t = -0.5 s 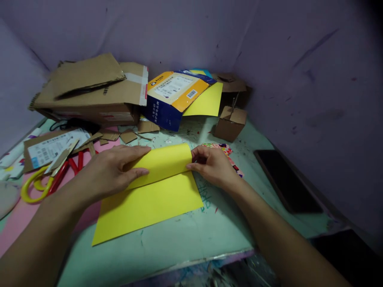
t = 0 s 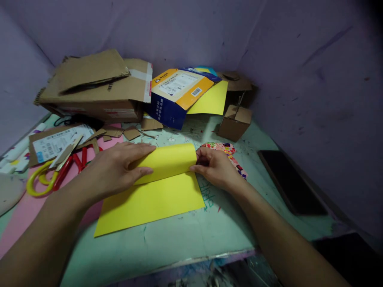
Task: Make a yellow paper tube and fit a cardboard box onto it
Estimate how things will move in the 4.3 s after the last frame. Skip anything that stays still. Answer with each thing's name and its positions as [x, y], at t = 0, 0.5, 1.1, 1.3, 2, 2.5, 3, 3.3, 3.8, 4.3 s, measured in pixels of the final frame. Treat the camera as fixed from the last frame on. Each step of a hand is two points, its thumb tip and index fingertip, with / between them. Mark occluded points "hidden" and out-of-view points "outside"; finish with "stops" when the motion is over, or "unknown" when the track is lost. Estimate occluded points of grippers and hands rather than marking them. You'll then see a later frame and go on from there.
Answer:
left hand: [151, 166]/[155, 148] [100, 168]/[83, 157] [111, 177]/[116, 172] [110, 179]/[116, 175] [115, 180]/[120, 168] [115, 179]/[121, 169] [110, 181]/[116, 180] [110, 180]/[113, 185] [112, 182]/[118, 180] unknown

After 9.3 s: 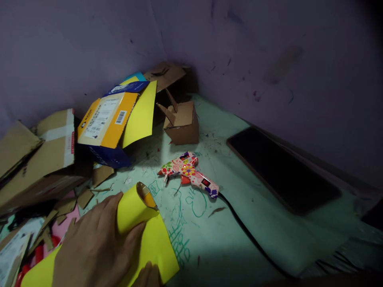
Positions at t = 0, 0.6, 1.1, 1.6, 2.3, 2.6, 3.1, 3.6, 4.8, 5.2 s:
rolled yellow paper sheet: [110, 252] [108, 256] [110, 267] [111, 265] [116, 260] [110, 267] [110, 269] [110, 269] [114, 265] [112, 263]

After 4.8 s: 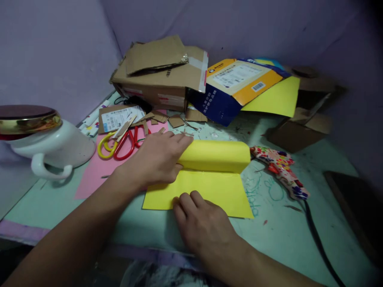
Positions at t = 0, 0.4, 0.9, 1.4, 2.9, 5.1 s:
rolled yellow paper sheet: [200, 172] [194, 170] [193, 171] [194, 171] [199, 165] [196, 160]
left hand: [177, 162]/[189, 144] [179, 161]/[189, 144] [177, 160]/[189, 147] [177, 159]/[188, 148] [176, 164]/[192, 148] [156, 163]/[153, 172]
right hand: [178, 213]/[174, 215] [209, 218]/[202, 218] [250, 179]/[247, 168] [246, 177]/[236, 179] [224, 172]/[236, 154] [223, 168]/[219, 160]

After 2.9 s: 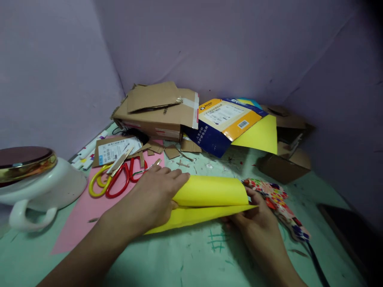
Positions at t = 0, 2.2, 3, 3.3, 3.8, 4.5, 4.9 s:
rolled yellow paper sheet: [197, 203] [194, 198] [182, 196] [193, 201] [194, 206] [216, 231] [208, 217]
left hand: [174, 203]/[189, 184] [152, 203]/[149, 213] [127, 196]/[113, 173] [225, 199]/[232, 201] [231, 197]/[225, 185] [246, 211]/[224, 208] [236, 237]/[229, 200]
right hand: [223, 211]/[233, 189] [221, 208]/[217, 197] [226, 207]/[221, 207] [223, 214]/[219, 217] [220, 226]/[232, 241] [253, 267]/[236, 240] [231, 222]/[222, 203]

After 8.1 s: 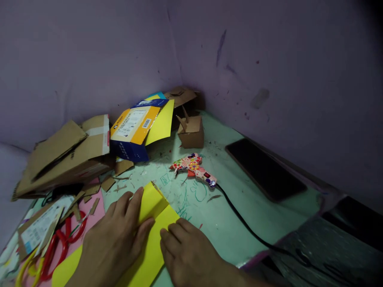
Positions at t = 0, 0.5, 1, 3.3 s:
rolled yellow paper sheet: [126, 243] [127, 239] [129, 240] [144, 237]
right hand: [164, 251]/[165, 253] [166, 255]/[169, 261] [171, 255]/[167, 253] [149, 282]/[156, 203]

